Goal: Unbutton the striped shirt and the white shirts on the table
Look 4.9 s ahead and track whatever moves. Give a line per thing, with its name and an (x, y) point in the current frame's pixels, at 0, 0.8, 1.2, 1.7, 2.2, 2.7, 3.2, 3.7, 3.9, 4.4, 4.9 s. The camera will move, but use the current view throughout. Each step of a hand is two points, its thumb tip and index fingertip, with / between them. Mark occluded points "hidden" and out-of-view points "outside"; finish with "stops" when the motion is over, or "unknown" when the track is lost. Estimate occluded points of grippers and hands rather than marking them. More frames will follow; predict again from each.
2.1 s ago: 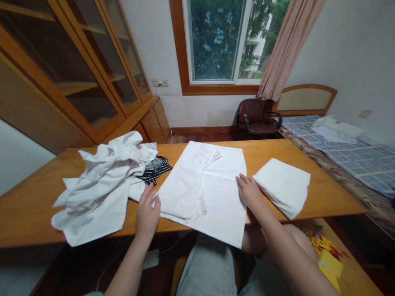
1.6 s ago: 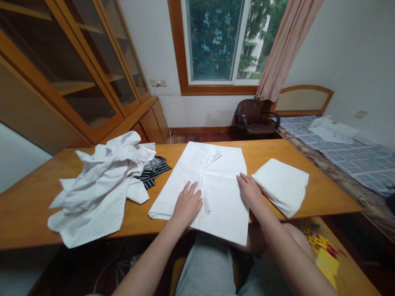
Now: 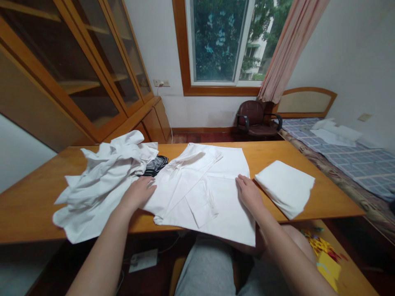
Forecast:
left hand: (154, 185)/(154, 180) (158, 183)/(153, 179) (159, 181)/(154, 187) (180, 179)/(177, 180) (148, 181)/(144, 185) (169, 179)/(171, 175) (187, 165)/(189, 158) (168, 164)/(168, 159) (173, 171)/(174, 165) (173, 178)/(172, 170) (166, 180)/(170, 173)

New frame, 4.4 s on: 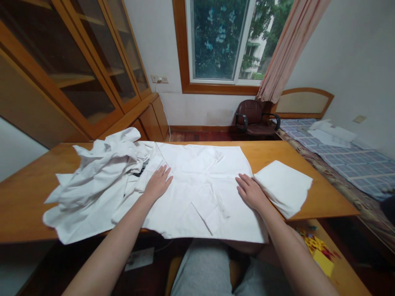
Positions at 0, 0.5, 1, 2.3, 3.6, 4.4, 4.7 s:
white button-up shirt: (200, 187) (202, 186) (200, 186) (201, 186) (213, 187) stops
left hand: (171, 177)/(169, 169) (163, 179)/(167, 172) (142, 175)/(150, 168) (153, 182)/(157, 174) (203, 206)/(207, 197) (201, 214)/(199, 197) (200, 201)/(196, 194)

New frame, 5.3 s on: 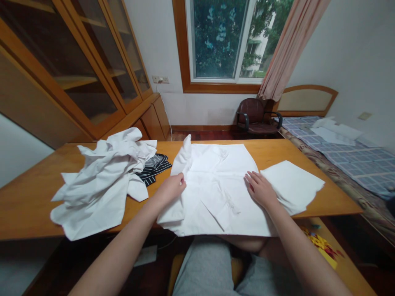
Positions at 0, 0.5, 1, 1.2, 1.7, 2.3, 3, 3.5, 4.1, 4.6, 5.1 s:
white button-up shirt: (213, 185) (204, 185) (204, 185) (204, 185) (204, 186) (202, 186) stops
left hand: (182, 182)/(182, 184) (144, 186)/(141, 185) (154, 182)/(158, 175) (144, 179)/(147, 171) (147, 181)/(149, 175) (190, 178)/(189, 168) (189, 171)/(187, 172) (180, 198)/(178, 196) (209, 195)/(208, 196) (238, 177)/(238, 177) (234, 175)/(233, 177)
right hand: (251, 185)/(245, 177) (271, 184)/(265, 173) (239, 190)/(235, 181) (242, 190)/(239, 181) (248, 189)/(244, 180) (232, 203)/(232, 191) (237, 176)/(237, 178) (244, 145)/(246, 140) (244, 177)/(243, 175) (243, 180)/(239, 179) (241, 181)/(236, 178)

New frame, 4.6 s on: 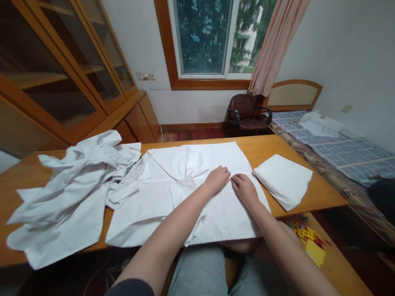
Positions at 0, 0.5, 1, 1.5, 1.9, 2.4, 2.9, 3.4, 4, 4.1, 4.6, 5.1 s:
left hand: (228, 178)/(228, 178) (224, 176)/(223, 178) (212, 174)/(213, 175) (213, 176)/(213, 177) (212, 175)/(211, 177) (212, 172)/(212, 174) (206, 180)/(207, 179) (205, 185)/(205, 185) (202, 178)/(204, 180) (201, 178)/(203, 180) (201, 177)/(203, 180) (199, 173)/(200, 175)
right hand: (233, 180)/(229, 180) (231, 182)/(226, 178) (215, 175)/(215, 173) (216, 177)/(215, 178) (215, 178)/(215, 180) (218, 176)/(218, 178) (227, 181)/(225, 183) (209, 189)/(209, 190) (207, 185)/(207, 181) (205, 184)/(206, 180) (204, 182)/(204, 184) (204, 182)/(205, 184)

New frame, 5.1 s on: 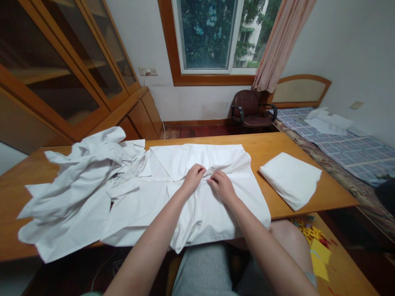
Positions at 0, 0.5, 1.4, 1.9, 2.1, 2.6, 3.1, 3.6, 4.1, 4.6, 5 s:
white button-up shirt: (191, 189) (192, 189) (192, 189) (193, 189) (192, 189) (193, 190) (192, 189) (196, 190) (202, 186) stops
left hand: (204, 170)/(205, 172) (195, 190)/(191, 192) (188, 182)/(191, 181) (185, 179)/(187, 181) (184, 177)/(185, 180) (184, 178)/(184, 180) (185, 175)/(185, 177) (169, 180)/(171, 179) (177, 181)/(176, 179) (177, 177)/(178, 178) (175, 177)/(177, 178)
right hand: (209, 180)/(210, 182) (210, 183)/(210, 181) (203, 187)/(200, 180) (193, 184)/(196, 179) (188, 184)/(190, 181) (187, 181)/(187, 183) (185, 182)/(184, 184) (192, 182)/(192, 183) (200, 176)/(199, 178) (179, 180)/(182, 182) (179, 181)/(180, 179)

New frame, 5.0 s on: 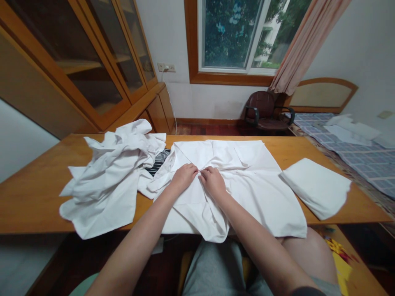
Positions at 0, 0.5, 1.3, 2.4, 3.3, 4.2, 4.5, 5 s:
left hand: (196, 172)/(198, 173) (195, 171)/(196, 173) (193, 173)/(196, 173) (174, 177)/(175, 174) (171, 172)/(171, 174) (178, 172)/(179, 173) (178, 171)/(179, 173) (178, 169)/(178, 171)
right hand: (201, 177)/(201, 174) (199, 175)/(198, 176) (198, 174)/(198, 175) (197, 182)/(197, 180) (184, 179)/(186, 175) (182, 172)/(180, 174) (181, 173)/(179, 174) (180, 175)/(179, 175)

